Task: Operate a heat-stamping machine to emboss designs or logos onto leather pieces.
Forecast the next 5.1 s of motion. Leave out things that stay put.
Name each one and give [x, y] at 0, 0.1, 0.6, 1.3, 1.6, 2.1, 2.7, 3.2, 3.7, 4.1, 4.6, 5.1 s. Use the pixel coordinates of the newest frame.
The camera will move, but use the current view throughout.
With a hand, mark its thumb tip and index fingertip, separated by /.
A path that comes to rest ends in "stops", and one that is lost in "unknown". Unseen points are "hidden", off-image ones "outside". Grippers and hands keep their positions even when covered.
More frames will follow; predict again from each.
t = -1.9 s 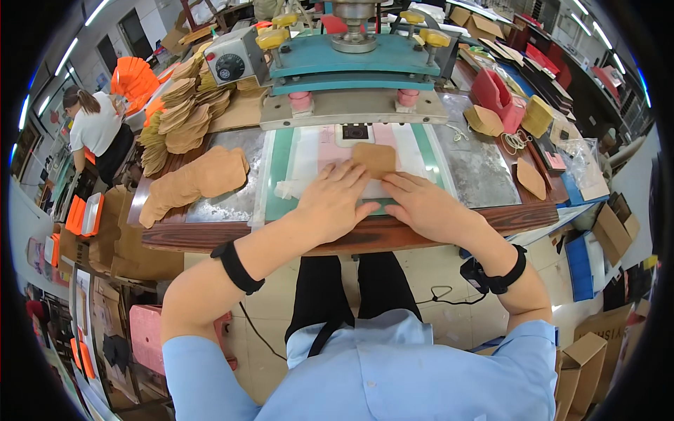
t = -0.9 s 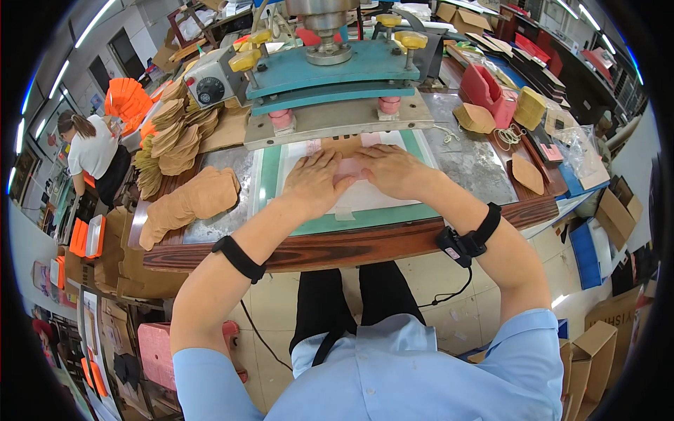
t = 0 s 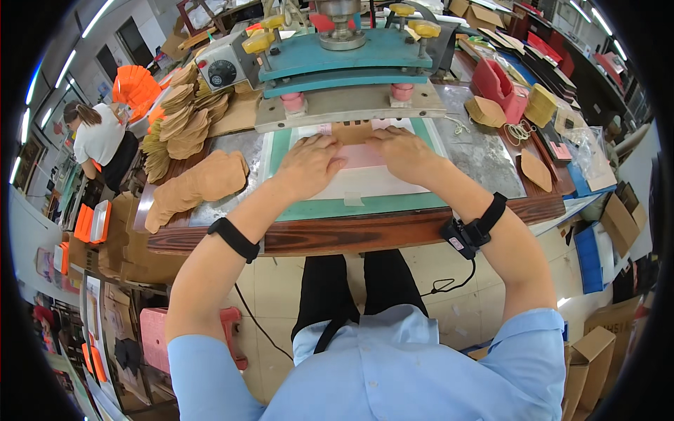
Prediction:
left hand: [341, 162]/[338, 144] [342, 161]/[338, 143] [351, 330]/[351, 322] [351, 159]/[346, 146] [353, 166]/[351, 148] [305, 224]/[322, 221] [285, 210]/[296, 195] stops
right hand: [386, 152]/[373, 142] [387, 152]/[373, 141] [438, 284]/[418, 278] [390, 153]/[370, 141] [389, 163]/[374, 152] [425, 206]/[410, 201] [426, 195]/[413, 184] [426, 194]/[413, 185] [424, 192]/[410, 179] stops

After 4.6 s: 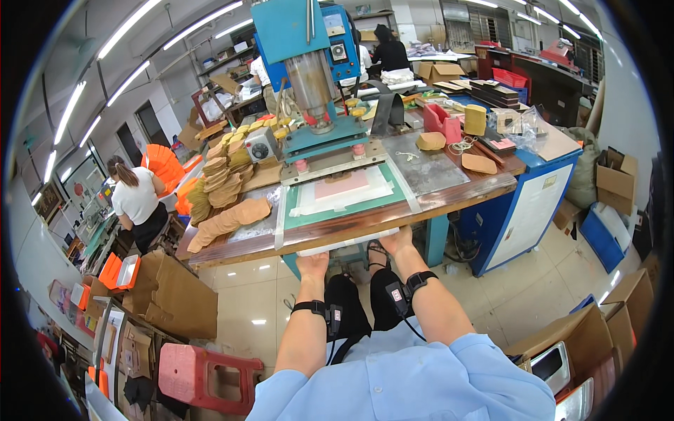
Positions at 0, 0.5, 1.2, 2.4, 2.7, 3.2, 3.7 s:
tan leather piece: [338, 176] [338, 176] [338, 176] [338, 176] [338, 176] [335, 176] [282, 211]
left hand: [299, 245]/[305, 232] [298, 245]/[304, 231] [297, 244]/[304, 231] [313, 255]/[325, 250] [331, 265]/[344, 271] [311, 211]/[321, 211] [274, 205]/[273, 202]
right hand: [400, 214]/[387, 207] [399, 215]/[387, 208] [399, 215]/[386, 207] [397, 248]/[389, 250] [367, 227]/[365, 231] [338, 194]/[338, 183] [373, 202]/[370, 197]

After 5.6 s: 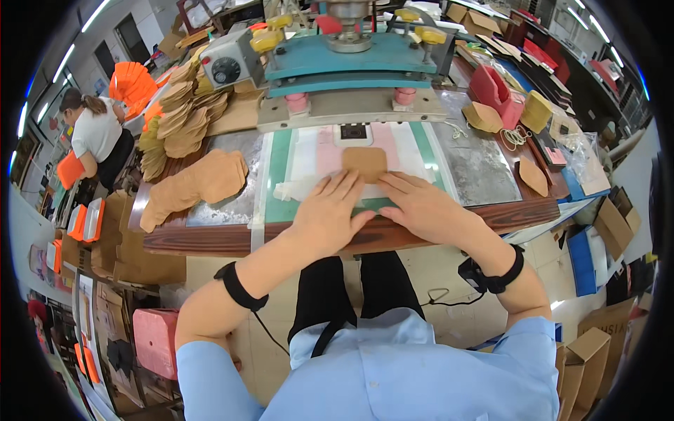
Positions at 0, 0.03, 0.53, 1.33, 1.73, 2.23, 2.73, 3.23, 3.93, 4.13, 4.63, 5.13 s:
tan leather piece: [364, 163] [364, 160] [352, 135] [353, 135] [354, 136] [360, 137] [354, 134] stops
left hand: [370, 217]/[363, 181] [367, 213]/[361, 178] [358, 167]/[345, 142] [353, 168]/[341, 143] [344, 162]/[341, 148] [330, 207]/[332, 188] [351, 172]/[338, 148] [351, 167]/[338, 147] [348, 293]/[349, 279] [347, 314]/[351, 309] [282, 217]/[293, 201] [278, 210]/[293, 196]
right hand: [388, 210]/[386, 184] [386, 208]/[384, 181] [368, 166]/[363, 147] [387, 158]/[372, 146] [382, 156]/[372, 150] [407, 202]/[390, 184] [368, 166]/[366, 146] [364, 165]/[368, 145] [389, 278]/[377, 260] [392, 304]/[383, 300] [426, 206]/[409, 192] [425, 201]/[413, 188]

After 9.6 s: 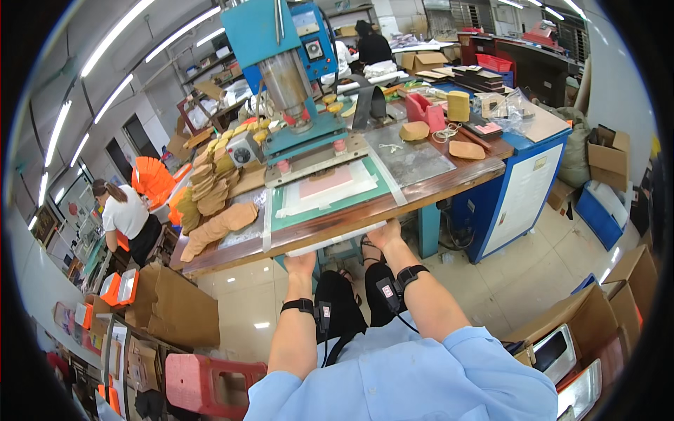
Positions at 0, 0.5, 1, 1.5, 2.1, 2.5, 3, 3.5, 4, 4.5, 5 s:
tan leather piece: [323, 175] [323, 175] [320, 175] [278, 212] [240, 217] stops
tan leather piece: [468, 149] [468, 149] [468, 149] [468, 149] [452, 150] [334, 181] [329, 179] stops
left hand: [284, 243]/[291, 228] [320, 266]/[334, 270] [298, 204]/[308, 205] [266, 210]/[266, 209] [289, 215]/[289, 208] [315, 218]/[314, 208] [333, 210]/[324, 191] [324, 198]/[316, 184] [322, 196]/[315, 187] stops
right hand: [387, 208]/[375, 201] [372, 241]/[365, 249] [323, 192]/[322, 180] [356, 193]/[353, 190] [448, 146]/[455, 154] [338, 187]/[340, 188] [346, 201]/[339, 191] [339, 190]/[333, 184] [341, 188]/[336, 183] [348, 182]/[339, 179] [349, 184]/[339, 179]

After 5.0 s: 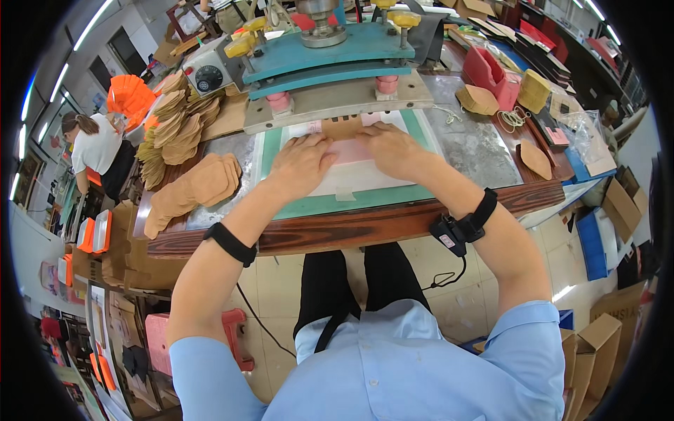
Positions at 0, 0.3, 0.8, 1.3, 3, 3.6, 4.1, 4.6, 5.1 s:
left hand: [333, 157]/[328, 140] [323, 170]/[320, 156] [318, 255]/[330, 256] [276, 212]/[285, 196] stops
right hand: [378, 148]/[363, 135] [380, 153]/[367, 142] [408, 221]/[397, 221] [425, 191]/[409, 179] [419, 187]/[407, 178] stops

